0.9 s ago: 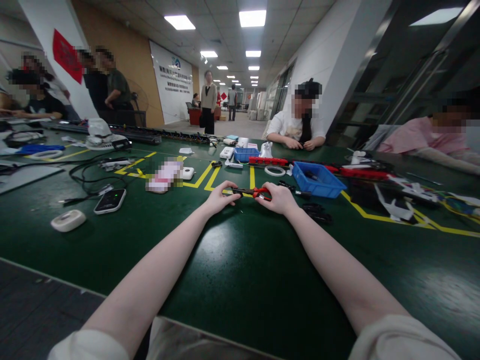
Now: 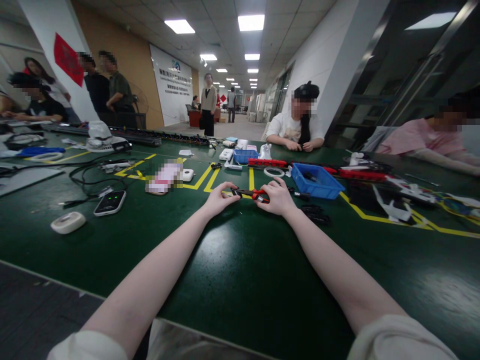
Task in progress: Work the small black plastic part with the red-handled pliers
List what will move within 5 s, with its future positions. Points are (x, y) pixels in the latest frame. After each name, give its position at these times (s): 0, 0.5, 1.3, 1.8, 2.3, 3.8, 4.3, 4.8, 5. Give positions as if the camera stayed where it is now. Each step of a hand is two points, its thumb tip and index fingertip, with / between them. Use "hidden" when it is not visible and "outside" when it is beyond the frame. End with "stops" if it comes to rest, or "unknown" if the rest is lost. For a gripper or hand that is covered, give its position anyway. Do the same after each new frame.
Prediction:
left hand: (239, 198)/(236, 189) (238, 199)/(238, 190) (240, 197)/(238, 189) (239, 198)/(236, 189) (236, 203)/(237, 187) (242, 207)/(238, 192) stops

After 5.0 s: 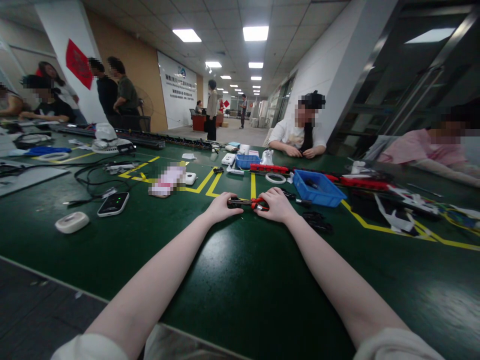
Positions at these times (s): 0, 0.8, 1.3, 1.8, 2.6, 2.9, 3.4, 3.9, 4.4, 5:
left hand: (242, 211)/(238, 197) (242, 212)/(238, 197) (242, 210)/(239, 198) (242, 211)/(236, 193) (236, 208)/(240, 200) (232, 207)/(238, 202) stops

